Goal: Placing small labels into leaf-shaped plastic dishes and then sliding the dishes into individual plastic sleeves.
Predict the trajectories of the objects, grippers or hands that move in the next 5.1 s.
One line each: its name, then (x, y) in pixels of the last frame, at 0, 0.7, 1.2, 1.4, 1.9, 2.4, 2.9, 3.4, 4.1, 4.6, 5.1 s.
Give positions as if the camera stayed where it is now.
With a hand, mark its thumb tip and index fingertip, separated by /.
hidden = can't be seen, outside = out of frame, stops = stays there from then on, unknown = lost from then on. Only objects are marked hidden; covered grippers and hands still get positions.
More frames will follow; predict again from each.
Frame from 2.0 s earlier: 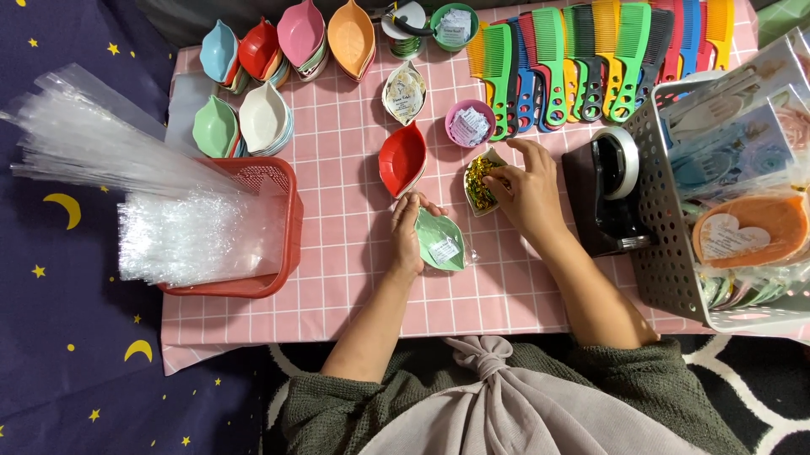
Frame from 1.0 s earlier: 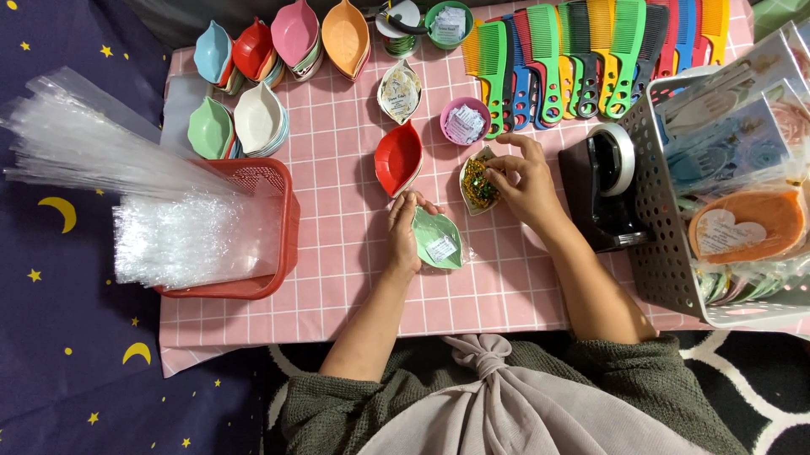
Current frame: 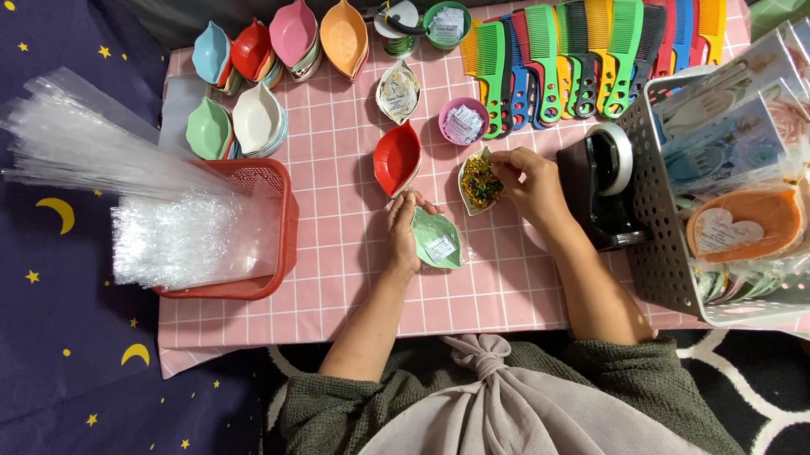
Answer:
green leaf dish in clear sleeve: (435, 239) (436, 240) (445, 242) (453, 239) (461, 237) (460, 235) (450, 239) (449, 243) (449, 240) (454, 246) (451, 236)
gold twist tie: hidden (491, 167) (487, 193) (472, 217) (453, 212) (450, 208) (446, 213) (444, 216) (442, 213) (447, 220) (436, 210)
left hand: (408, 192)/(418, 201) (412, 193)/(422, 204) (444, 207)/(455, 212) (452, 207)/(462, 210) (451, 209)/(458, 216) (445, 210)/(450, 204) (434, 216)/(444, 205) (438, 218)/(440, 210) (430, 215)/(436, 212) (439, 215)/(446, 214) (427, 209)/(433, 207)
right hand: (496, 169)/(490, 158) (500, 165)/(492, 153) (486, 190)/(484, 183) (476, 220)/(475, 208) (451, 221)/(456, 214) (453, 209)/(454, 205) (449, 217)/(449, 216) (446, 219)/(444, 220) (448, 215)/(444, 216) (448, 211)/(444, 213) (439, 221)/(439, 202)

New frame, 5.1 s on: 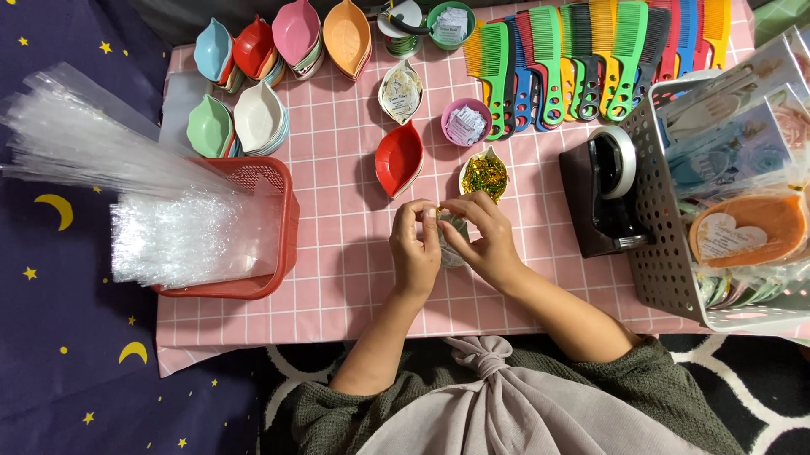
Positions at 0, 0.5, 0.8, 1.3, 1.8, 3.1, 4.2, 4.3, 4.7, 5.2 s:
green leaf dish in clear sleeve: (452, 238) (451, 236) (441, 236) (410, 236) (403, 229) (400, 227) (451, 240) (476, 238) (777, 272) (760, 258)
gold twist tie: (438, 211) (432, 212) (422, 221) (383, 225) (374, 212) (373, 211) (460, 216) (494, 212) (614, 218) outside
left hand: (428, 210)/(434, 208) (427, 211)/(431, 207) (416, 219)/(416, 216) (376, 219)/(369, 210) (371, 211)/(371, 207) (368, 208)/(369, 202) (372, 165)/(377, 157) (341, 156)/(346, 146) (334, 162)/(341, 157) (335, 162)/(343, 157)
right hand: (440, 222)/(441, 203) (444, 221)/(440, 213) (443, 231)/(437, 230) (405, 263)/(391, 237) (404, 259)/(390, 232) (409, 253)/(387, 236) (446, 223)/(447, 210) (477, 220)/(479, 207) outside (790, 230)/(808, 225)

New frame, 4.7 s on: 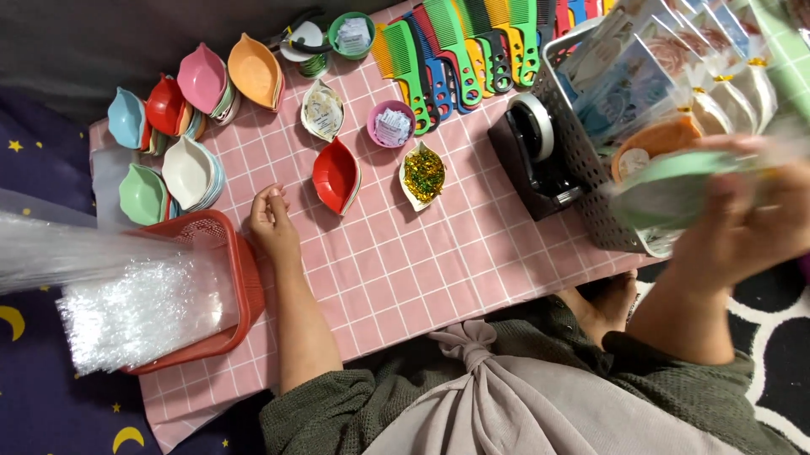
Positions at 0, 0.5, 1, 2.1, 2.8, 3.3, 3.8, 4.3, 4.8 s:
green leaf dish in clear sleeve: (677, 190) (665, 181) (716, 188) (775, 181) (771, 179) (747, 190) (747, 190) hidden hidden
gold twist tie: (530, 178) (702, 139) (786, 155) hidden hidden hidden hidden hidden hidden
left hand: (273, 194)/(278, 187) (273, 194)/(281, 186) (274, 194)/(282, 186) (275, 194)/(282, 186) (275, 194)/(282, 185) (274, 193)/(279, 187) (291, 202)/(276, 189) (216, 315)/(172, 309) (218, 293)/(208, 290)
right hand: (727, 179)/(750, 166) (680, 148)/(697, 138) (763, 155)/(776, 149) (806, 173)/outside outside unknown

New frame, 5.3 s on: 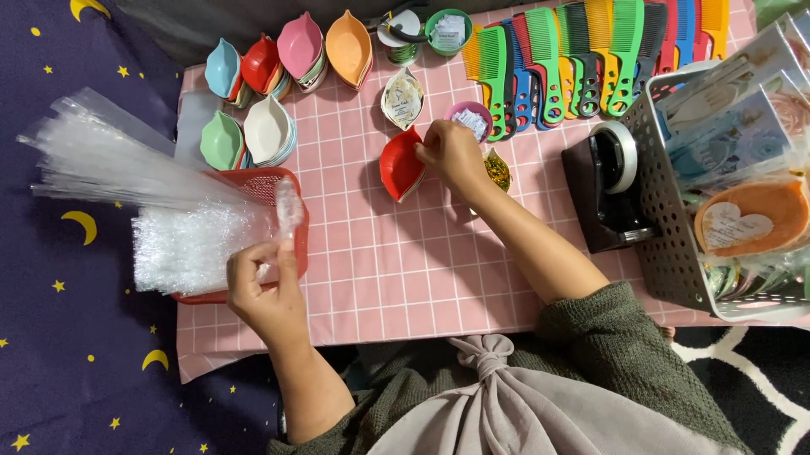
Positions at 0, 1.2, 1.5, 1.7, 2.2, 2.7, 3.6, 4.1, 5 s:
red leaf-shaped dish: (401, 163) (459, 120) (448, 139) (444, 159) (448, 178) (453, 187) (412, 176) (414, 176) (420, 175)
clear plastic sleeve: (286, 215) (439, 185) (442, 193) (442, 192) (445, 190) (448, 193) (407, 189) (408, 189) (417, 188)
left hand: (285, 243)/(279, 250) (432, 170)/(435, 170) (437, 178)/(436, 165) (439, 182)/(438, 164) (443, 191)/(443, 170) (443, 198)/(444, 177) (398, 172)/(401, 161) (401, 171)/(404, 160) (405, 174)/(411, 159)
right hand: (414, 149)/(429, 147) (489, 99)/(484, 84) (472, 119)/(456, 96) (465, 129)/(450, 117) (459, 140)/(452, 139) (459, 150)/(459, 148) (476, 111)/(480, 111) (472, 108)/(471, 103) (489, 96)/(477, 86)

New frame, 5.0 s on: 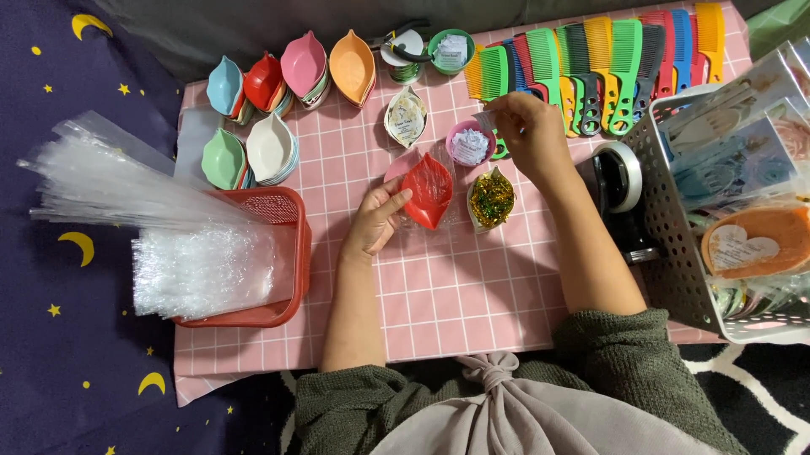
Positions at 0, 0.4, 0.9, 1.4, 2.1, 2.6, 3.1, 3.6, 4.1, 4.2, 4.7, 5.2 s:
red leaf-shaped dish: (427, 191) (437, 201) (451, 212) (451, 213) (449, 215) (468, 164) (474, 163) (489, 174) (482, 182) (480, 186) (470, 191) (470, 186)
clear plastic sleeve: (424, 203) (433, 212) (445, 221) (447, 222) (446, 218) (468, 158) (473, 151) (484, 164) (477, 172) (475, 175) (467, 180) (465, 177)
small white label: (485, 121) (446, 154) (455, 192) (447, 213) (448, 218) (460, 171) (470, 177) (484, 189) (482, 194) (479, 197) (464, 205) (464, 198)
left hand: (412, 190)/(418, 175) (423, 198)/(428, 177) (431, 201)/(438, 190) (432, 199)/(441, 188) (434, 187)/(444, 177) (451, 144)/(470, 118) (445, 130)/(459, 116) (451, 133)/(459, 120) (439, 145)/(437, 141) (436, 144)/(435, 141) (437, 146)/(439, 135) (447, 150)/(435, 130)
right hand: (497, 114)/(485, 105) (459, 147)/(453, 138) (462, 168)/(461, 173) (454, 176)/(452, 173) (459, 174)/(459, 169) (501, 120)/(493, 108) (523, 105)/(510, 113) (491, 132)/(505, 127) (472, 141)/(495, 136) (471, 138)/(495, 136) (465, 139)/(482, 135) (466, 148)/(491, 106)

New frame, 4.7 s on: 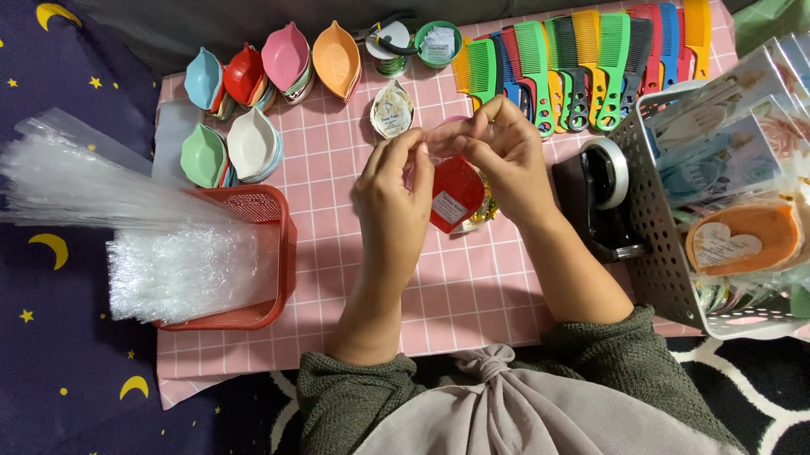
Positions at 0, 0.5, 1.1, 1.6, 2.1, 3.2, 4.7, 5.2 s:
red leaf-shaped dish: (454, 193) (454, 189) (453, 188) (451, 190) (455, 186) (448, 174) stops
left hand: (420, 146)/(422, 135) (430, 151)/(417, 130) (419, 144)/(420, 140) (424, 151)/(426, 142) (438, 156)/(434, 147) (430, 150)/(426, 142) (427, 150)/(425, 151) (423, 144)/(426, 145)
right hand: (449, 139)/(466, 136) (449, 150)/(474, 106) (437, 147)/(433, 137) (438, 146)/(428, 137) (451, 147)/(447, 119) (440, 145)/(435, 142) (443, 146)/(437, 128) (444, 144)/(434, 147)

